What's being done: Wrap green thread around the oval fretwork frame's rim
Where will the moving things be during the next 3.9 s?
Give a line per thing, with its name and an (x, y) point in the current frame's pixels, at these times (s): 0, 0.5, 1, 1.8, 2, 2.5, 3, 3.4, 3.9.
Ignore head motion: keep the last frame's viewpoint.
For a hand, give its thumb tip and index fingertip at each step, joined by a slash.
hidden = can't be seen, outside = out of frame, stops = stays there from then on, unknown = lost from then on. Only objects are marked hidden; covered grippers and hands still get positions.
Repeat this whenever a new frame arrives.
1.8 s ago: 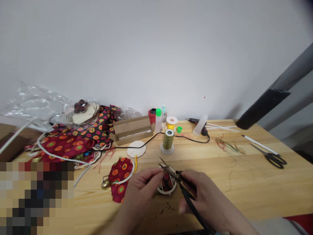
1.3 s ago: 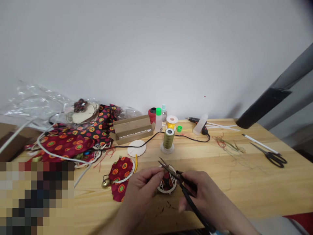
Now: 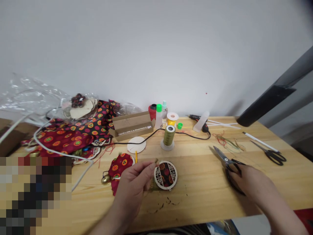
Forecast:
bundle of green thread: (156, 164) (154, 164) (155, 165) (154, 165) (156, 165) (155, 165) (148, 178) (162, 166) (161, 164)
left hand: (156, 164)/(157, 164) (153, 166)/(156, 166) (154, 167)/(156, 167) (154, 166)/(155, 166) (156, 168)/(159, 169) (156, 166)/(159, 165) (148, 161)/(149, 157) (163, 168)/(167, 172) (163, 166)/(165, 166)
right hand: (232, 170)/(233, 174) (187, 166)/(184, 171) (180, 161)/(178, 165) (191, 153)/(190, 158) (176, 163)/(177, 168) (168, 173)/(166, 178) (202, 164)/(205, 171) (174, 165)/(176, 171) (171, 161)/(174, 169)

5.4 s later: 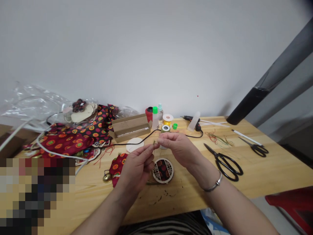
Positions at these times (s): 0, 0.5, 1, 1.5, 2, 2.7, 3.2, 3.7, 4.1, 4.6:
bundle of green thread: (154, 144) (154, 143) (153, 144) (153, 144) (153, 145) (157, 150) (157, 152) (156, 151) (158, 153) (162, 156)
left hand: (156, 146)/(159, 146) (155, 145)/(158, 144) (154, 145)/(157, 145) (155, 147)/(156, 147) (155, 148)/(157, 147) (158, 151)/(159, 150) (158, 152)/(157, 150) (157, 152)/(159, 151) (160, 152)/(162, 156) (163, 157)/(165, 158)
right hand: (157, 141)/(159, 146) (157, 142)/(158, 146) (155, 144)/(157, 146) (154, 145)/(156, 140) (156, 144)/(155, 147) (160, 149)/(162, 154) (162, 154)/(160, 155) (168, 151)/(166, 156) (169, 154)/(171, 162) (168, 157)/(170, 165)

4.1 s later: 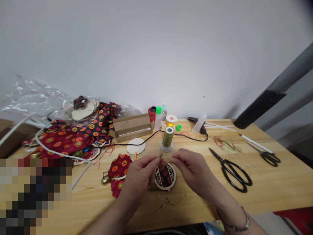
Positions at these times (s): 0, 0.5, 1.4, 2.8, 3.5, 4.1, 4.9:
bundle of green thread: (161, 157) (164, 161) (166, 164) (167, 166) (168, 167) (169, 170) (171, 178)
left hand: (163, 158)/(165, 161) (166, 162)/(168, 164) (168, 166)/(171, 173) (168, 168)/(172, 170) (169, 168)/(173, 169) (169, 171)/(172, 177) (172, 178)/(172, 186)
right hand: (173, 159)/(174, 168) (172, 162)/(173, 171) (174, 166)/(171, 171) (169, 165)/(169, 167) (170, 166)/(171, 168) (170, 169)/(171, 173) (171, 177)/(173, 180)

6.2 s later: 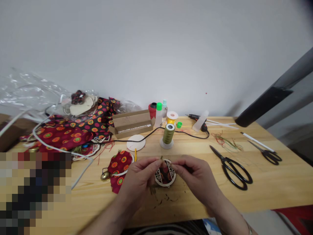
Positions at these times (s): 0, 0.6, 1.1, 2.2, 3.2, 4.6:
right hand: (173, 166)/(169, 168) (168, 170)/(163, 173) (167, 171)/(162, 174) (168, 170)/(162, 169) (171, 165)/(168, 165) (171, 166)/(166, 163)

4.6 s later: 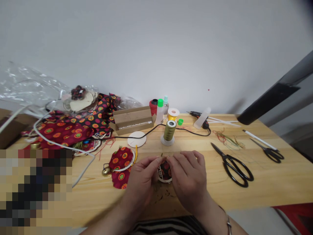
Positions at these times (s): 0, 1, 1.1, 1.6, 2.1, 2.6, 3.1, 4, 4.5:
right hand: (172, 162)/(168, 160) (169, 164)/(169, 168) (169, 166)/(169, 168) (169, 166)/(170, 170) (173, 162)/(172, 164) (173, 162)/(171, 162) (169, 167)/(167, 157) (171, 164)/(167, 163) (170, 163)/(167, 166)

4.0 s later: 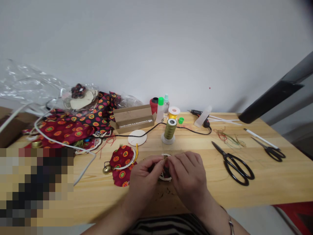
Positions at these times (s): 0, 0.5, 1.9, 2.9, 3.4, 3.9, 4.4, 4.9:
right hand: (171, 162)/(168, 162) (170, 161)/(168, 164) (180, 160)/(177, 158) (172, 161)/(167, 158) (174, 161)/(170, 154) (174, 160)/(169, 157) (174, 159)/(171, 159) (174, 160)/(171, 159)

